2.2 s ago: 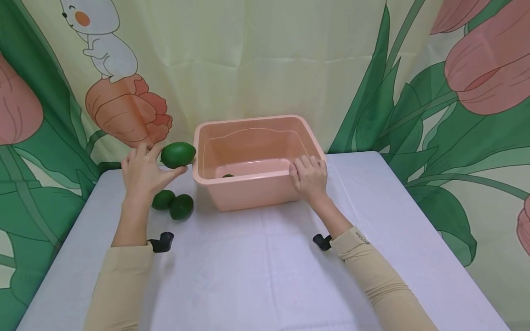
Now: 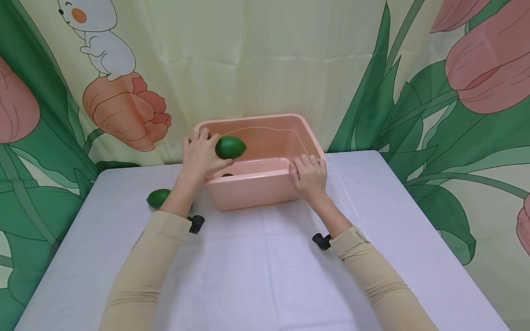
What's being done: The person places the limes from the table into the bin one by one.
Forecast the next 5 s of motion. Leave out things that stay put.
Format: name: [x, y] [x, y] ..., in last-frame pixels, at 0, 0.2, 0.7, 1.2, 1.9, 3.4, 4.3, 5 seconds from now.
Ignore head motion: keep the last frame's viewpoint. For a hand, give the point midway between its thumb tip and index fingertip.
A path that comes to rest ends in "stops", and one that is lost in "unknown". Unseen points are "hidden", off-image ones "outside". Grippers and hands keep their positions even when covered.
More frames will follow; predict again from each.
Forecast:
green lime: [230, 147] [233, 147] [239, 151] [241, 153] hidden hidden hidden hidden
left hand: [229, 149] [232, 149] [239, 151] [240, 154] [238, 152] [207, 145] [181, 153] [167, 168]

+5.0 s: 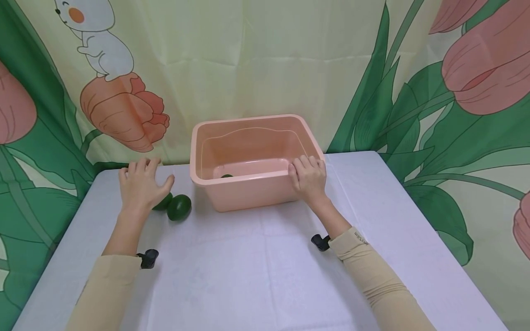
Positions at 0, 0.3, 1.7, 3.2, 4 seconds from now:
left hand: [166, 169] [163, 175] [159, 197] [157, 202] [157, 202]

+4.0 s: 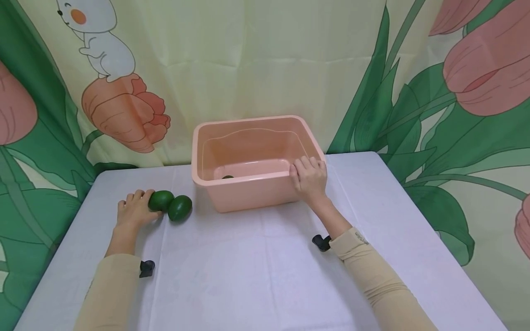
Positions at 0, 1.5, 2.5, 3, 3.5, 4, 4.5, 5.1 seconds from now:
green lime: [161, 200] [155, 200] [147, 193] [142, 191] [148, 179] [160, 166] [174, 155] [186, 146]
left hand: [158, 203] [154, 204] [145, 197] [141, 194] [145, 181] [158, 167] [172, 157] [184, 149]

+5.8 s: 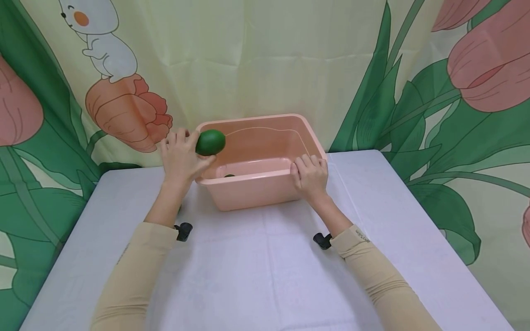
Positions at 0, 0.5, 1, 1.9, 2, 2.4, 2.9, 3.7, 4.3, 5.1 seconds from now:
green lime: [210, 143] [222, 143] [232, 145] [236, 149] [237, 150] [249, 166] stops
left hand: [208, 145] [221, 147] [232, 149] [237, 151] [237, 150] [234, 147] [225, 147] [193, 151] [179, 163] [168, 188]

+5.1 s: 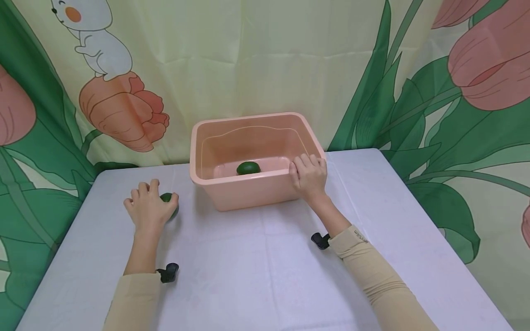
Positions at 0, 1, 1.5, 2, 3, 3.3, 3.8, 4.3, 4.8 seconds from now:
green lime: [169, 204] [167, 204] [167, 204] [167, 204] [166, 201] [165, 195] [162, 178] [164, 167] [165, 161]
left hand: [165, 189] [164, 210] [164, 213] [164, 212] [164, 207] [164, 201] [162, 185] [164, 175] [165, 168]

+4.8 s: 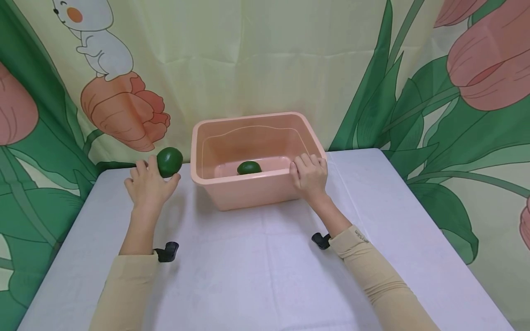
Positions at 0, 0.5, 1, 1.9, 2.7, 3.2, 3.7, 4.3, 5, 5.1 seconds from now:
green lime: [169, 162] [175, 158] [179, 149] [198, 138] [217, 136] [233, 136] [248, 138] [262, 141] [267, 147] [267, 148]
left hand: [167, 168] [174, 163] [177, 153] [195, 143] [217, 139] [233, 139] [247, 140] [262, 143] [267, 149] [267, 149]

